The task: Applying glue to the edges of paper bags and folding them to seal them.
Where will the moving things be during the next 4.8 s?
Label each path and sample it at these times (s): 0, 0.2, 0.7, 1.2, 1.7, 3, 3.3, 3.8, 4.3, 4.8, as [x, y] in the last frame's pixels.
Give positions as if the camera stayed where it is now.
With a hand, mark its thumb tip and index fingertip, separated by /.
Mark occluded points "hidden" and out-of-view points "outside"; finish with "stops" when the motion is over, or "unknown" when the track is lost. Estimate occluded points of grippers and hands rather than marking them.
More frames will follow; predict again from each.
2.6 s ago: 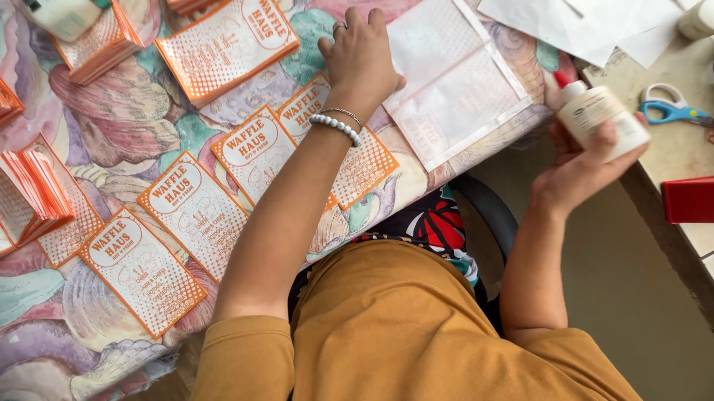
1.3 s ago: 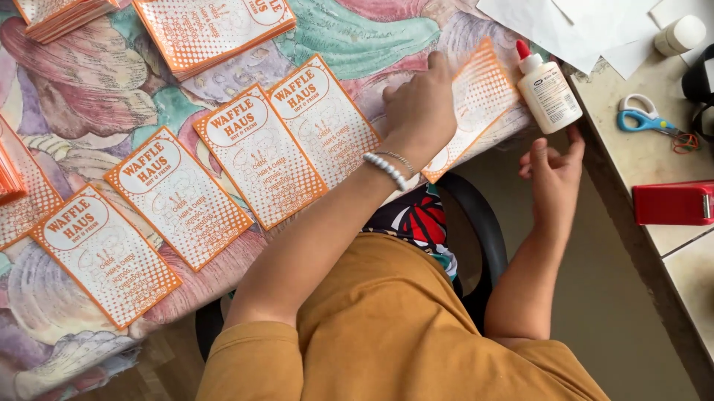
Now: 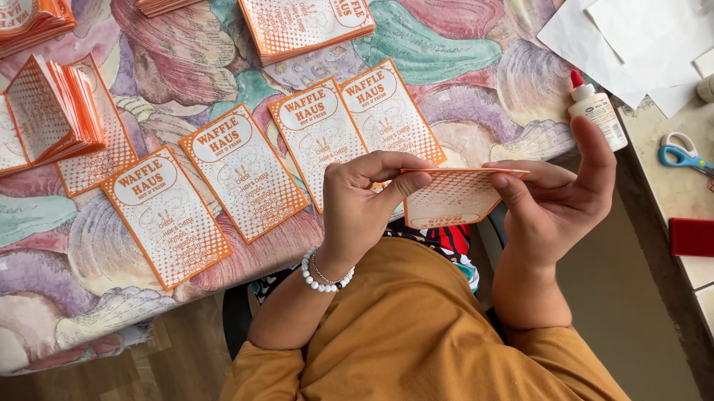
orange and white Waffle Haus paper bag: [455, 196] [453, 196] [446, 205] [433, 183] [439, 190] [423, 202] [457, 200] [436, 172] [444, 170] [450, 175]
left hand: [429, 176]/[425, 167] [425, 176]/[422, 168] [417, 183]/[414, 184] [402, 179]/[399, 177] [431, 199]/[418, 163] [396, 185]/[394, 181] [342, 183]/[345, 176] [374, 163]/[371, 161] [370, 156]/[365, 148] [373, 162]/[370, 155]
right hand: [497, 172]/[576, 126] [494, 174]/[574, 126] [501, 180]/[598, 122] [451, 197]/[591, 96] [453, 189]/[592, 110] [493, 212]/[601, 46] [490, 131]/[612, 32] [496, 198]/[537, 63] [503, 153]/[572, 80] [531, 141]/[608, 88]

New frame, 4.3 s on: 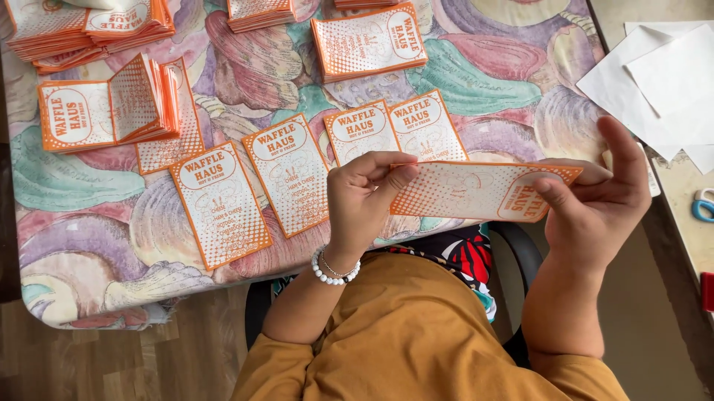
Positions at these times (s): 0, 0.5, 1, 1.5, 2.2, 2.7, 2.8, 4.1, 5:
orange and white Waffle Haus paper bag: [482, 190] [488, 194] [483, 189] [458, 190] [455, 174] [454, 182] [460, 178] [545, 102] [538, 108]
orange and white Waffle Haus paper bag: [426, 131] [426, 131] [426, 131] [426, 131] [426, 131] [426, 131] [426, 131] [431, 135] [446, 137]
left hand: [417, 170]/[413, 162] [419, 175]/[417, 169] [422, 172]/[419, 168] [436, 178]/[433, 173] [377, 156]/[372, 155] [385, 161]/[380, 163] [388, 160]/[385, 161] [453, 195]/[454, 177] [462, 183]/[466, 178]
right hand: [539, 182]/[610, 124] [566, 174]/[644, 134] [567, 170]/[632, 124] [469, 169]/[475, 173] [520, 159]/[577, 110] [529, 157]/[591, 114] [554, 141]/[576, 102] [562, 128]/[568, 87] [524, 167]/[547, 143]

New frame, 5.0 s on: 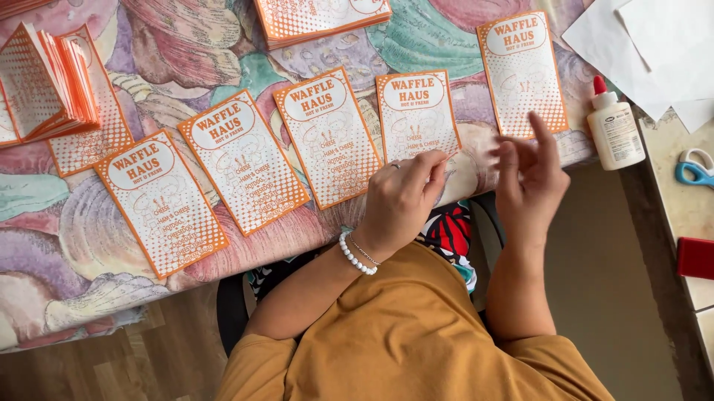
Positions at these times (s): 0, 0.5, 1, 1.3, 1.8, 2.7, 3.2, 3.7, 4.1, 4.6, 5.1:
white glue bottle with red tip: [615, 130] [615, 130] [615, 130] [615, 130] [615, 130] [615, 130] [664, 155] [494, 165] [482, 173] [493, 173] [489, 182]
orange and white Waffle Haus paper bag: [418, 117] [421, 118] [428, 123] [432, 167] [485, 93] [477, 106] [471, 109] [470, 105] [465, 104] [460, 107] [461, 110]
left hand: [439, 166]/[443, 161] [444, 166]/[444, 165] [439, 170]/[441, 145] [406, 225]/[398, 217] [433, 220]/[425, 182] [433, 219]/[431, 188] [425, 221]/[432, 191] [414, 214]/[434, 193] stops
right hand: [507, 144]/[533, 115] [506, 147]/[536, 118] [493, 176]/[526, 157] [486, 171]/[510, 141] [555, 111]/[585, 87] [571, 156]/[632, 126] [696, 170]/[681, 185] [512, 175]/[541, 145] [467, 175]/[488, 186] [494, 164]/[511, 184] [491, 175]/[510, 187]

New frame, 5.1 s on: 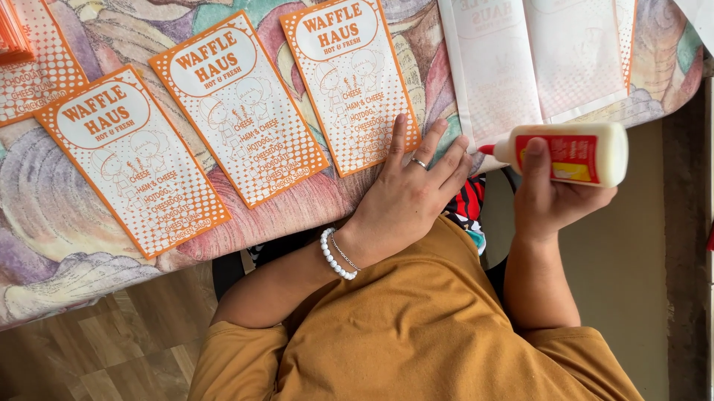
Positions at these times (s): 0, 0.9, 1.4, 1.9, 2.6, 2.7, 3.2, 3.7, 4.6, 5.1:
white glue bottle with red tip: [561, 155] [548, 156] [562, 151] [597, 141] [629, 132] [609, 138] [615, 138] [610, 143] [634, 134] [698, 154]
orange and white Waffle Haus paper bag: [532, 56] [532, 65] [534, 73] [535, 75] [540, 78] [539, 78] [539, 74] [535, 81] [552, 75] [508, 63]
left hand: [446, 186]/[469, 156] [448, 185]/[469, 157] [448, 184]/[471, 154] [447, 180]/[471, 156] [447, 178]/[471, 157] [449, 179]/[470, 157] [447, 179]/[469, 156] [466, 199]/[471, 157] [484, 187]/[480, 159] [520, 9]/[485, 6]
right hand: [542, 140]/[561, 155] [528, 138]/[541, 157] [543, 133]/[568, 145] [579, 120]/[591, 137] [627, 114]/[650, 124] [601, 121]/[628, 126] [601, 119]/[612, 136] [589, 123]/[593, 132] [607, 115]/[596, 140] [678, 135]/[686, 139]

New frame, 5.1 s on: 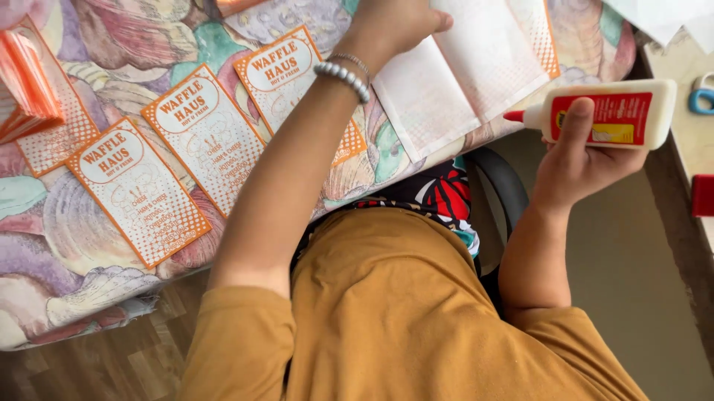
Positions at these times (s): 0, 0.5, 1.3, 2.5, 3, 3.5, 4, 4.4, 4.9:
white glue bottle with red tip: [600, 115] [651, 125] [504, 145] [491, 152] [511, 135] [519, 136] [523, 138] [529, 133] [559, 111]
orange and white Waffle Haus paper bag: [452, 69] [449, 79] [408, 76] [401, 77] stops
left hand: [450, 22]/[419, 26] [429, 42]/outside [398, 147]/[409, 134] [379, 143]/[388, 132] stops
right hand: [583, 102]/[600, 105] [648, 114]/[661, 127] [488, 141]/[517, 138] [476, 141]/[499, 144] [498, 121]/[522, 121] [505, 125]/[540, 124] [506, 125]/[531, 124] [517, 124]/[552, 120] [551, 95]/[580, 93]

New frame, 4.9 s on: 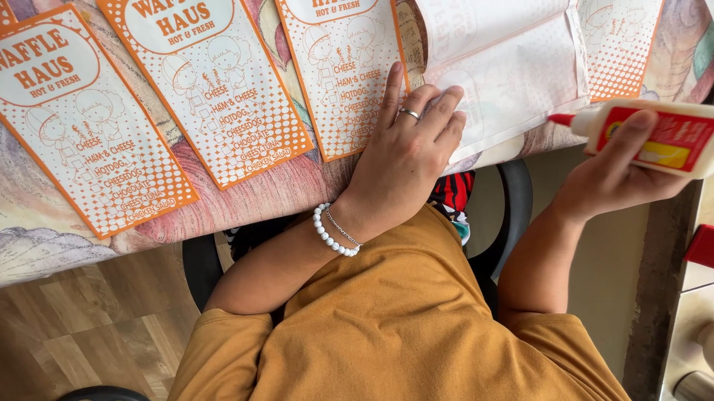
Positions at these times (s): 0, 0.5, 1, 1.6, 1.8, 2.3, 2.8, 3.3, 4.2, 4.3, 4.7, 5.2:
white glue bottle with red tip: [653, 137] [663, 133] [663, 183] [652, 161] [650, 160] [701, 144] outside [693, 102] outside stops
orange and white Waffle Haus paper bag: [502, 50] [504, 51] [493, 66] [486, 66] [490, 65] [494, 66] [513, 56] [598, 120] [610, 195] [604, 194] [577, 208] [548, 216]
left hand: [445, 126]/[456, 118] [447, 124]/[458, 118] [443, 136]/[447, 133] [439, 139]/[445, 135] [438, 142]/[446, 136] [445, 140]/[452, 139] [462, 51]/outside [514, 146]/[648, 48] [595, 204]/[598, 127] [596, 176]/[584, 156] [566, 186]/[569, 171] [541, 180]/[533, 166]
right hand: [651, 116]/[687, 123] [665, 111]/[699, 121] [670, 169]/[703, 182] [650, 143]/[691, 156] [643, 142]/[683, 154] outside/[707, 134] outside [709, 138]/outside [604, 173]/outside [585, 179]/outside [629, 185]/outside [619, 188]/outside

